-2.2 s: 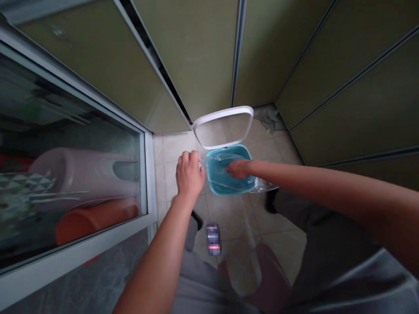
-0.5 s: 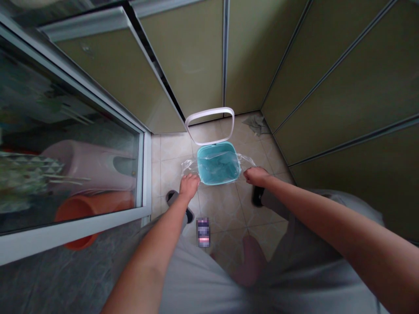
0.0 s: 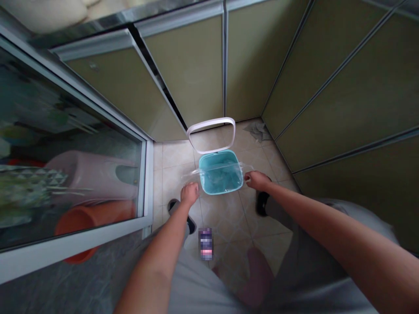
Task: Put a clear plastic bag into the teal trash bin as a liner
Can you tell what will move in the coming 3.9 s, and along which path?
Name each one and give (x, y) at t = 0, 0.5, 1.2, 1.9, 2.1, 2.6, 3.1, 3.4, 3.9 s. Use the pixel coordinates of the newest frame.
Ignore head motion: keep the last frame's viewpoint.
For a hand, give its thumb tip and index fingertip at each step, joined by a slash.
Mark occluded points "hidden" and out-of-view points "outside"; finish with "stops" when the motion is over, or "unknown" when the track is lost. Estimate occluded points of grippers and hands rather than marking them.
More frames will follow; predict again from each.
white hinged bin rim: (211, 136) (211, 136) (211, 136) (211, 136) (211, 136) (212, 139) (220, 170) stops
left hand: (196, 191)/(198, 191) (199, 180)/(198, 179) (195, 165)/(197, 167) (199, 159)/(201, 162) (192, 153)/(194, 154) (188, 145)/(191, 148) (200, 177)/(199, 172) (204, 187)/(201, 176) (203, 189)/(200, 177)
right hand: (248, 183)/(245, 181) (244, 172)/(244, 168) (239, 159)/(239, 160) (233, 156)/(234, 159) (238, 151)/(239, 151) (238, 137)/(234, 132) (241, 170)/(240, 166) (244, 179)/(239, 175) (242, 182)/(239, 173)

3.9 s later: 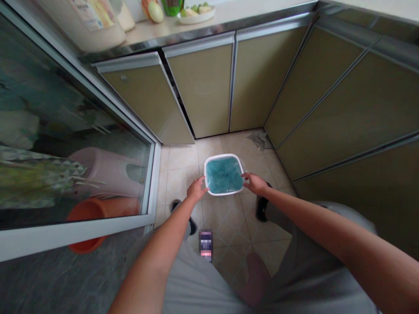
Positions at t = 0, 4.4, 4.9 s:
left hand: (208, 189)/(205, 177) (211, 190)/(205, 176) (217, 200)/(219, 194)
right hand: (244, 184)/(242, 176) (225, 190)/(229, 191) (244, 203)/(241, 200)

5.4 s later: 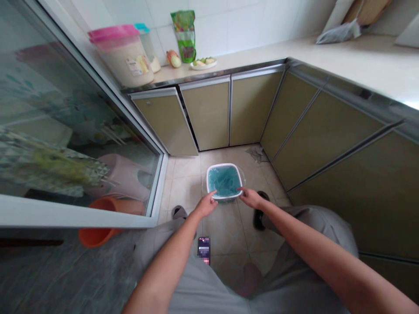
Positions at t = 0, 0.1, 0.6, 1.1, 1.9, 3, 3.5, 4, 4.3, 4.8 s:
white hinged bin rim: (224, 181) (224, 181) (224, 181) (224, 181) (222, 179) (215, 144) (223, 179) stops
left hand: (217, 201)/(217, 190) (212, 186)/(205, 170) (196, 153)/(161, 125) (208, 180)/(207, 169) (213, 215)/(214, 202) (202, 186)/(201, 187) (204, 183)/(204, 185) (199, 180)/(199, 181) (197, 175)/(197, 177) (187, 173)/(188, 167)
right hand: (241, 196)/(237, 190) (241, 177)/(240, 167) (245, 151)/(259, 119) (238, 176)/(234, 174) (236, 195)/(233, 195) (231, 151)/(227, 138) (244, 176)/(245, 179) (243, 163)/(245, 165) (240, 162)/(240, 164) (249, 157)/(244, 147)

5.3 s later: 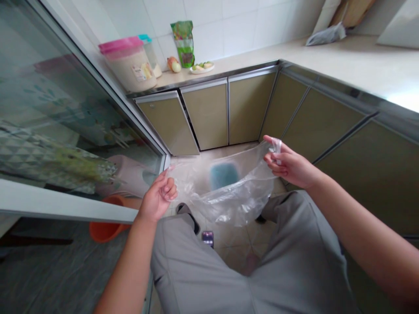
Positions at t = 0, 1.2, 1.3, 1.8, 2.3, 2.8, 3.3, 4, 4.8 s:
clear plastic bag: (226, 188) (228, 215) (228, 216) (225, 210) (227, 207) stops
left hand: (169, 179)/(173, 169) (201, 199)/(200, 200) (201, 199)/(200, 200) (200, 189)/(199, 190) (212, 199)/(209, 201) (159, 152)/(179, 169) (194, 124)/(204, 138) (198, 188)/(199, 187) (203, 192)/(205, 193)

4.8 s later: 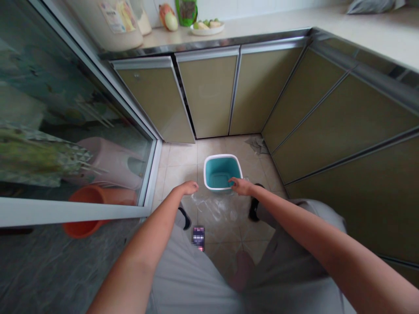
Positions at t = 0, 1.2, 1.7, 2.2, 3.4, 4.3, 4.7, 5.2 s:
clear plastic bag: (220, 209) (220, 209) (220, 209) (220, 208) hidden (227, 189) (227, 172) (228, 171)
white hinged bin rim: (223, 172) (218, 140) stops
right hand: (232, 187)/(229, 183) (230, 142)/(227, 126) (244, 156)/(250, 147) unknown

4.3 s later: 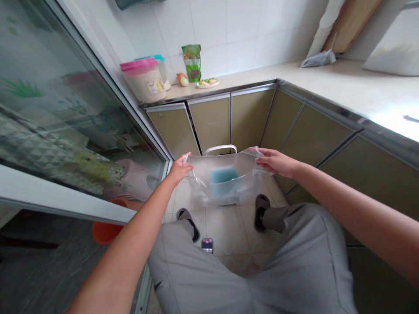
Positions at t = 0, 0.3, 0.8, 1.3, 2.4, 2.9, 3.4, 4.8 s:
clear plastic bag: (224, 179) (225, 171) (227, 173) (222, 168) (225, 177) (224, 172) (226, 178) (225, 181)
left hand: (196, 167)/(190, 153) (197, 177)/(194, 158) (204, 176)/(199, 160) (207, 176)/(204, 159) (213, 172)/(213, 168) (212, 173)/(215, 174) (210, 177)/(211, 176) (214, 188)/(215, 190)
right hand: (254, 162)/(249, 151) (256, 167)/(251, 155) (255, 177)/(254, 166) (244, 163)/(243, 159) (220, 186)/(218, 182) unknown

